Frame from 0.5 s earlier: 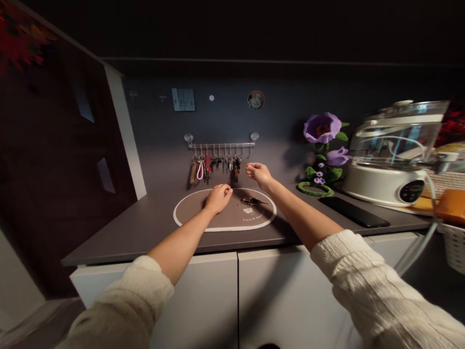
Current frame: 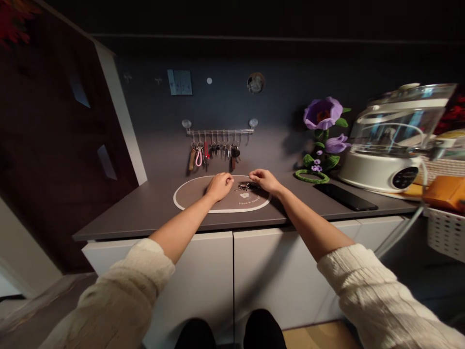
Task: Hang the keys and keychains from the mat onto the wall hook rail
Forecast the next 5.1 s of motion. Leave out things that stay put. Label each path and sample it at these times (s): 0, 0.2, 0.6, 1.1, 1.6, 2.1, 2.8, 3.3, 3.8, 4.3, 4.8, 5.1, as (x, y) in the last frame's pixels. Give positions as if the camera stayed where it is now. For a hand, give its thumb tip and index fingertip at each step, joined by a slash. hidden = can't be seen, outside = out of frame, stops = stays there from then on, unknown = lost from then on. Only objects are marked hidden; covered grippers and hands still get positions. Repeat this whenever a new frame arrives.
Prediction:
bunch of metal keys: (246, 186) (246, 186) (244, 187) (243, 186) (241, 186) (239, 184) (244, 176) (246, 155) (243, 148) stops
right hand: (249, 177)/(249, 176) (250, 183)/(249, 181) (249, 185)/(250, 186) (245, 180)/(247, 180) (243, 178)/(243, 178) (242, 180)/(243, 179) (246, 170)/(248, 171) (246, 146)/(248, 149) (245, 138)/(245, 138) (244, 142)/(246, 143) (245, 148)/(247, 148) (246, 156)/(247, 155)

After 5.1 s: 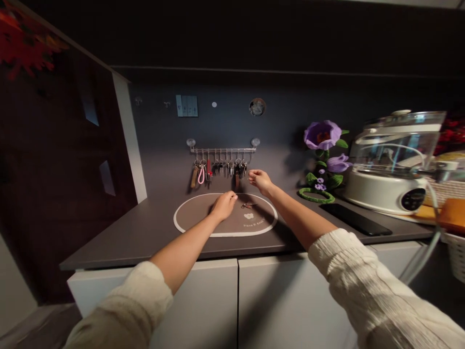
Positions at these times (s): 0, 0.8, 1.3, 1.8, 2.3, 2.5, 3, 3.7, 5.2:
key with red tag: (248, 205) (243, 204) (242, 203) (243, 200) (246, 195) (248, 193) (253, 170) (254, 164) (252, 167)
left hand: (236, 196)/(237, 201) (238, 205)/(239, 205) (238, 205)/(239, 205) (237, 202)/(239, 203) (238, 201)/(240, 204) (237, 201)/(240, 204) (238, 201)/(239, 203) (238, 201)/(239, 202) (218, 213)/(196, 180)
right hand: (248, 174)/(250, 174) (246, 206)/(245, 205) (246, 203)/(245, 204) (246, 197)/(247, 199) (248, 189)/(250, 192) (250, 184)/(252, 188) (254, 164)/(256, 166) (254, 161)/(254, 160) (244, 201)/(256, 173)

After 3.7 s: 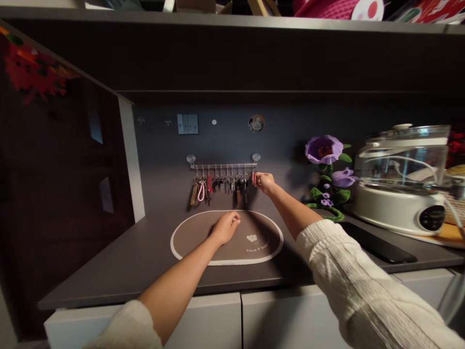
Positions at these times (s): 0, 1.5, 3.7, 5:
keys with brown leather strap: (194, 193) (194, 193) hidden (206, 226)
keys with pink loop strap: (201, 191) (201, 191) hidden (211, 224)
keys with red strap: (209, 186) (209, 186) hidden (214, 221)
keys with black fob and dark strap: (238, 189) (238, 189) (233, 183) (237, 223)
bunch of metal keys: (244, 185) (244, 185) (236, 179) (231, 219)
key with red tag: (254, 179) (252, 185) (249, 177) (226, 215)
left hand: (239, 220)/(240, 221) (217, 237)/(194, 200) unknown
right hand: (255, 176)/(254, 175) (245, 222)/(257, 191) (241, 173)/(250, 169) (229, 197)/(231, 199)

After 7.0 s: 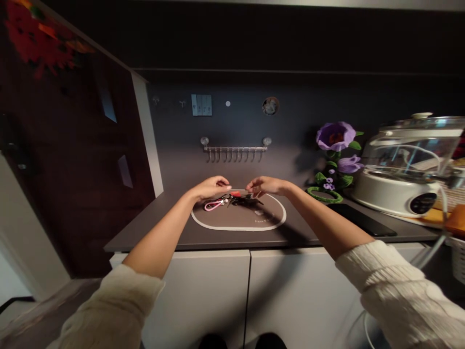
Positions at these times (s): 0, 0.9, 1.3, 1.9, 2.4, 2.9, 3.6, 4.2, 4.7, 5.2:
keys with brown leather strap: hidden hidden hidden hidden hidden hidden (221, 192) (222, 189) (223, 187) (218, 171)
left hand: (231, 187)/(229, 185) (202, 185)/(207, 207) (208, 180)/(213, 200) (224, 192)/(226, 190) (225, 195)/(226, 198) (223, 196)/(222, 199) (218, 183)/(219, 186) (219, 180)/(221, 183) (218, 178)/(219, 180) (203, 178)/(206, 178)
right hand: (249, 191)/(247, 191) (251, 185)/(253, 206) (241, 181)/(241, 200) (233, 184)/(231, 185) (235, 192)/(231, 192) (232, 191)/(229, 191) (228, 188)/(226, 188) (224, 184)/(224, 185) (225, 179)/(226, 181) (221, 158)/(223, 162)

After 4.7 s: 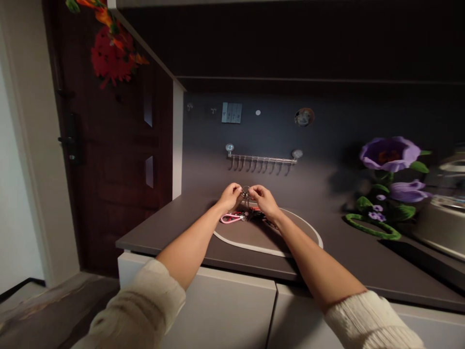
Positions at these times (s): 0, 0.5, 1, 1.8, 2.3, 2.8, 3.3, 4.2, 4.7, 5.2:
keys with brown leather strap: (244, 198) (241, 180) (231, 175) stops
keys with pink loop strap: (231, 218) (231, 218) (231, 218) (231, 218) (231, 218) (231, 218) (231, 218) (239, 213) (240, 207) (241, 207)
left hand: (240, 188)/(241, 190) (224, 186)/(227, 187) (221, 186)/(224, 187) (219, 185)/(222, 186) (219, 185)/(221, 186) (234, 192)/(235, 196) (243, 212)/(241, 213) (242, 209)/(240, 211) (241, 200)/(240, 204) (242, 200)/(242, 205)
right hand: (249, 189)/(249, 191) (246, 166)/(247, 171) (236, 163)/(236, 165) (235, 164)/(234, 165) (234, 167)/(233, 168) (243, 179)/(242, 178) (254, 206)/(251, 204) (251, 207)/(247, 206) (249, 205)/(245, 203) (245, 205)/(245, 206)

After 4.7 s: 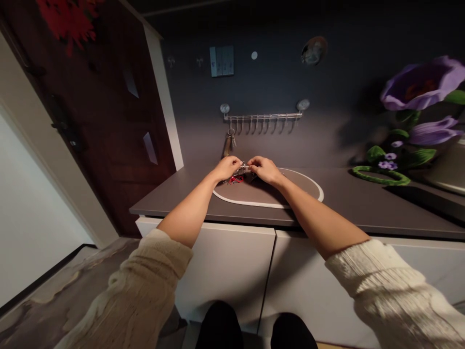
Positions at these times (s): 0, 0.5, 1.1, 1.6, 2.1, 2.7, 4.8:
keys with pink loop strap: (242, 170) (242, 170) (244, 171) (245, 168) (243, 165) (241, 147) (236, 143)
left hand: (242, 163)/(242, 167) (243, 162)/(244, 168) (243, 161)/(244, 168) (246, 160)/(248, 161) (246, 155)/(246, 157) (234, 154)/(236, 157) (240, 167)/(237, 169)
right hand: (251, 167)/(247, 166) (247, 167)/(247, 169) (253, 160)/(252, 162) (253, 154)/(253, 157) (249, 156)/(251, 159) (245, 132)/(248, 135) (246, 151)/(246, 150)

